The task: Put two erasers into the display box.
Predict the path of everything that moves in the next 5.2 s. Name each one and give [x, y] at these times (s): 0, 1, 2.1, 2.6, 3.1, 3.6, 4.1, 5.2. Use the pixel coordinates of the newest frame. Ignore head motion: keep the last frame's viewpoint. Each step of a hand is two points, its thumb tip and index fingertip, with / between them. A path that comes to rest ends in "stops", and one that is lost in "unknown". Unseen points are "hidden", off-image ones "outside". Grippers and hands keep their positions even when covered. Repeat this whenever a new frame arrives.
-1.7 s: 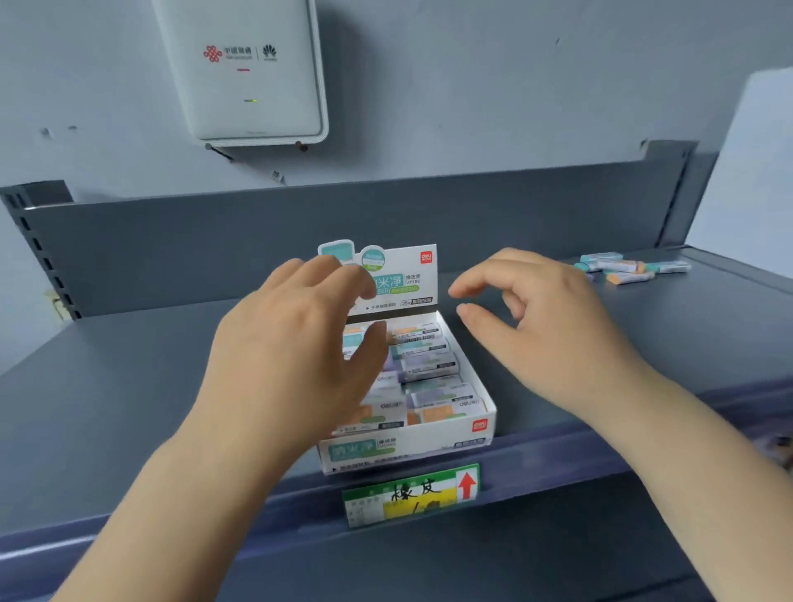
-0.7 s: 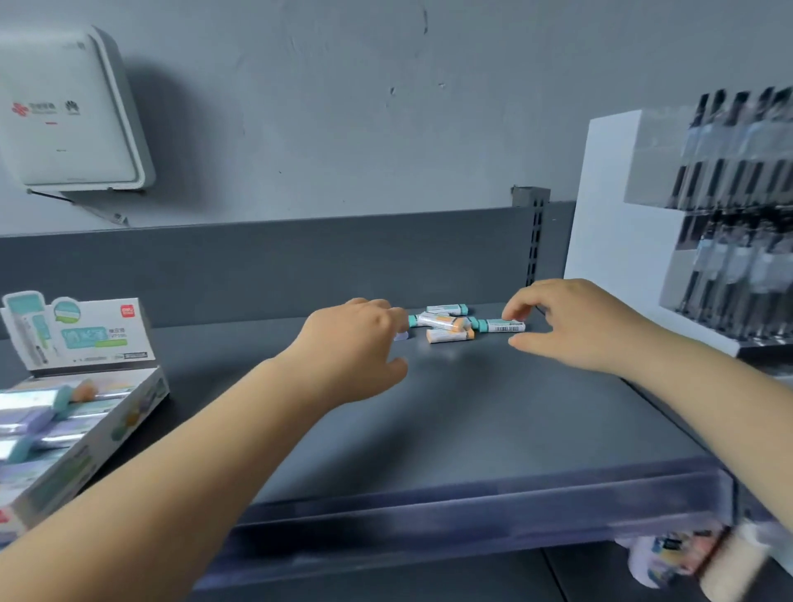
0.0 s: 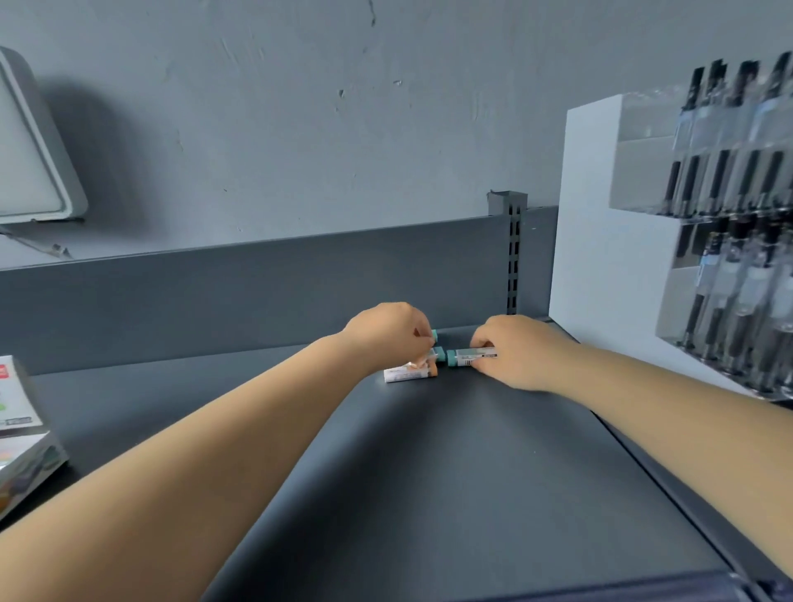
teal eraser in white sleeve: [471, 356] [474, 325] outside outside outside outside outside outside
teal eraser in white sleeve: [424, 348] [423, 325] outside outside outside outside outside outside
left hand: [426, 335]/[426, 348] [435, 309]/[430, 305] outside outside outside outside outside outside
right hand: [469, 355]/[477, 357] [470, 323]/[461, 321] outside outside outside outside outside outside

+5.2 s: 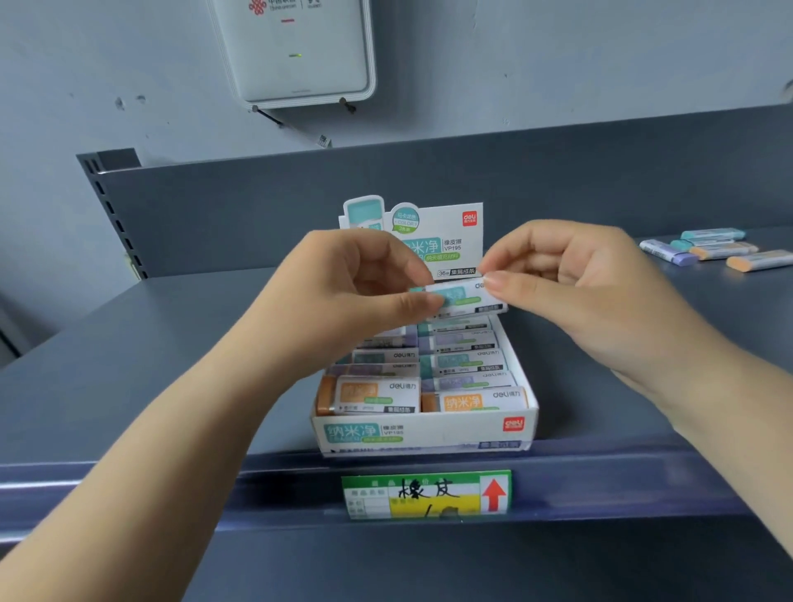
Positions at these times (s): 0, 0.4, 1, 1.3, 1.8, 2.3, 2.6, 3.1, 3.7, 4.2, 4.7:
teal eraser in white sleeve: [460, 298] [466, 349] [456, 359] stops
purple eraser in white sleeve: [628, 252] [628, 252] [628, 252] [628, 252] [628, 252] [634, 252] [651, 246] [532, 203] [369, 282] [447, 303] [465, 332]
orange eraser in white sleeve: [760, 261] [760, 261] [760, 261] [760, 261] [760, 261] [750, 267] [774, 246] [734, 210] [481, 260] [517, 262] [518, 259]
left hand: [454, 305]/[435, 292] [457, 339]/[476, 331] [477, 337]/[489, 332] [616, 242]/[617, 237] [662, 234]/[640, 227] [638, 258]/[618, 247] [648, 249]/[639, 242] [537, 216]/[554, 186] [369, 295]/[394, 256] [455, 316]/[479, 285] [468, 327]/[489, 318]
right hand: [471, 282]/[472, 280] [473, 335]/[481, 336] [474, 334]/[474, 339] [665, 245]/[684, 250] [790, 238]/[780, 230] [756, 269]/[734, 263] [771, 248]/[749, 245] [714, 226]/[693, 210] [468, 281]/[463, 254] [512, 283]/[502, 267] [506, 284]/[494, 264]

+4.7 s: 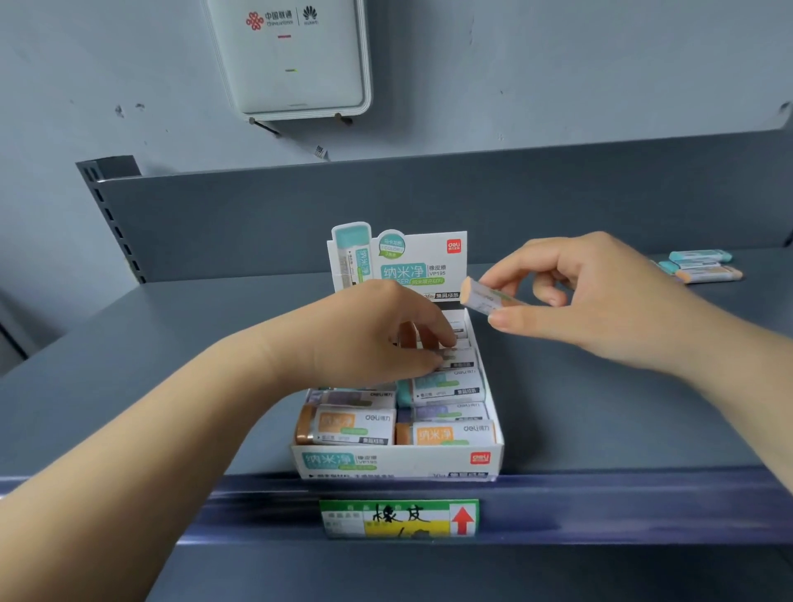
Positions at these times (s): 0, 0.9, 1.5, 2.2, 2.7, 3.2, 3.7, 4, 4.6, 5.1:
orange eraser in white sleeve: [491, 299] [441, 410] [444, 425] stops
purple eraser in white sleeve: [655, 274] [655, 274] [655, 274] [655, 274] [655, 274] [655, 274] [655, 271] [658, 273] [710, 216] [546, 224]
orange eraser in white sleeve: [709, 274] [709, 274] [709, 274] [709, 274] [709, 274] [709, 274] [711, 276] [708, 279] [750, 251] [696, 219]
left hand: [446, 356]/[468, 346] [352, 427]/[369, 415] [341, 439]/[362, 418] [412, 356]/[435, 328] [716, 269]/[710, 248] [681, 254]/[650, 245] [661, 270]/[658, 280] [660, 278]/[662, 268] [714, 219]/[716, 210] [550, 235]/[565, 212]
right hand: [480, 320]/[469, 301] [418, 442]/[407, 415] [425, 428]/[411, 424] [542, 341]/[537, 336] outside [739, 256]/[733, 249] [716, 274]/[716, 276] [712, 275]/[713, 279] [744, 250]/[750, 245] [693, 226]/[685, 219]

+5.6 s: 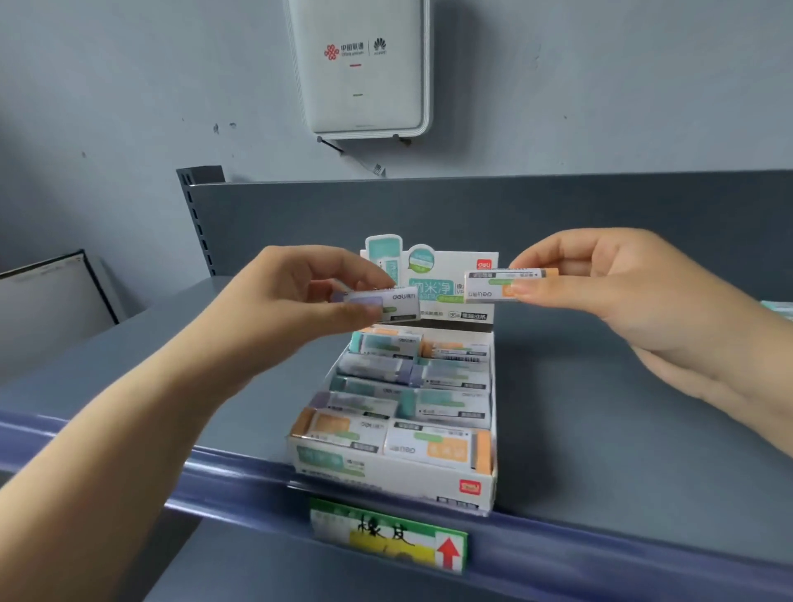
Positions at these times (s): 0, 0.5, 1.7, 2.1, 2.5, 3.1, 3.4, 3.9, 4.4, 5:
purple eraser in white sleeve: [379, 304] [355, 328] [432, 400] [431, 410] [436, 416] hidden hidden hidden hidden hidden
orange eraser in white sleeve: [509, 284] [459, 323] [452, 345] stops
teal eraser in white sleeve: [780, 322] [780, 322] [780, 322] [780, 322] [780, 322] [780, 322] [780, 322] [784, 320] [776, 309] [628, 255]
teal eraser in white sleeve: outside outside outside outside outside outside outside outside outside [753, 248]
left hand: [390, 315]/[402, 298] [361, 335]/[370, 326] [436, 417]/[442, 391] [405, 413]/[435, 403] [420, 417]/[438, 419] [722, 300]/[730, 266] [786, 297]/[776, 275] [779, 325]/[756, 314] [772, 315]/[751, 302] [637, 265]/[608, 229]
right hand: [503, 288]/[505, 281] [445, 327]/[455, 311] [437, 405]/[427, 365] [432, 404]/[417, 388] [441, 418]/[427, 421] outside outside outside/[781, 299] outside [755, 252]/[729, 241]

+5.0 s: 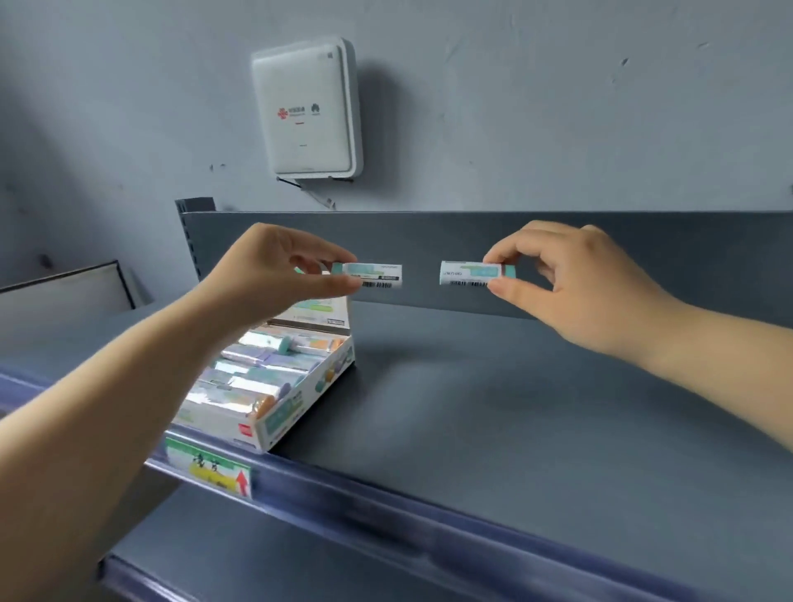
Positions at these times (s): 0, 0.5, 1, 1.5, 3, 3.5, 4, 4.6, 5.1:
teal eraser in white sleeve: [368, 276] [215, 325] [235, 358] [216, 362] [228, 365] [228, 365] [228, 365] [210, 358] [215, 361]
teal eraser in white sleeve: [477, 274] [298, 327] [304, 345] [307, 355] [319, 359] stops
purple eraser in white sleeve: hidden [248, 354] [248, 354] [248, 354] [248, 354] [232, 348] [219, 344] [209, 343] [209, 343]
left hand: [373, 283]/[370, 257] [195, 331]/[222, 312] [220, 368]/[227, 348] [189, 351]/[219, 348] [196, 324]/[243, 331] [199, 337]/[229, 334] [192, 341]/[227, 334] [139, 366]/[187, 356] [132, 376]/[172, 373]
right hand: [486, 277]/[481, 269] [294, 328]/[295, 316] [299, 347]/[296, 337] [312, 350]/[293, 349] [268, 332]/[244, 335] [248, 344]/[231, 355] [234, 339]/[217, 342] [202, 362]/[182, 370] [159, 384]/[175, 381]

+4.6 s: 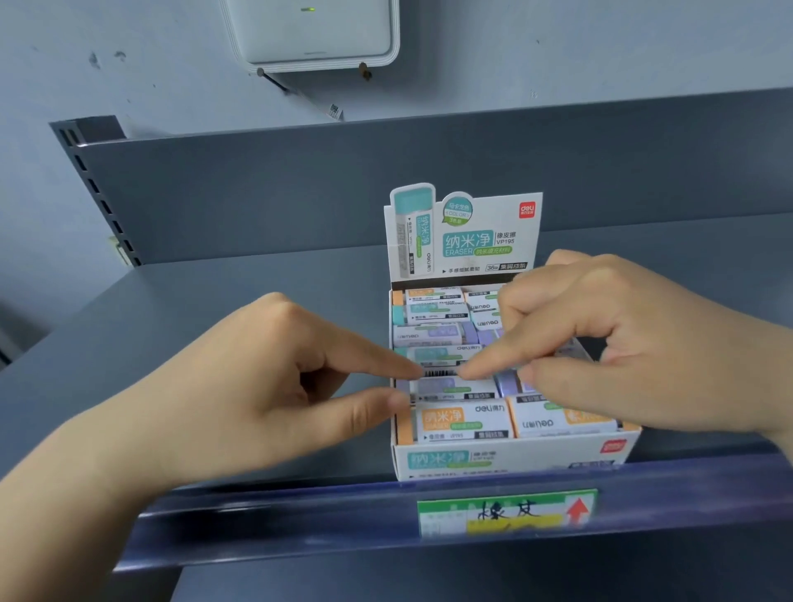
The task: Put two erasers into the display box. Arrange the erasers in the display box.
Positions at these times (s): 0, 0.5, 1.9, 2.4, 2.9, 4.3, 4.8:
purple eraser in white sleeve: [435, 334] [435, 334] [435, 334] [444, 333] [453, 333] [450, 343] [446, 332]
left hand: [411, 410]/[451, 366] [431, 431]/[455, 401] [505, 413]/[528, 372] [590, 424]/[578, 382] [448, 324]/[458, 318] [441, 332]/[429, 323] [440, 324]/[430, 322]
right hand: [518, 366]/[444, 390] [458, 426]/[449, 411] [555, 443]/[531, 394] [610, 438]/[546, 386] [561, 386]/[539, 379] [455, 339]/[456, 346] [452, 327]/[466, 331]

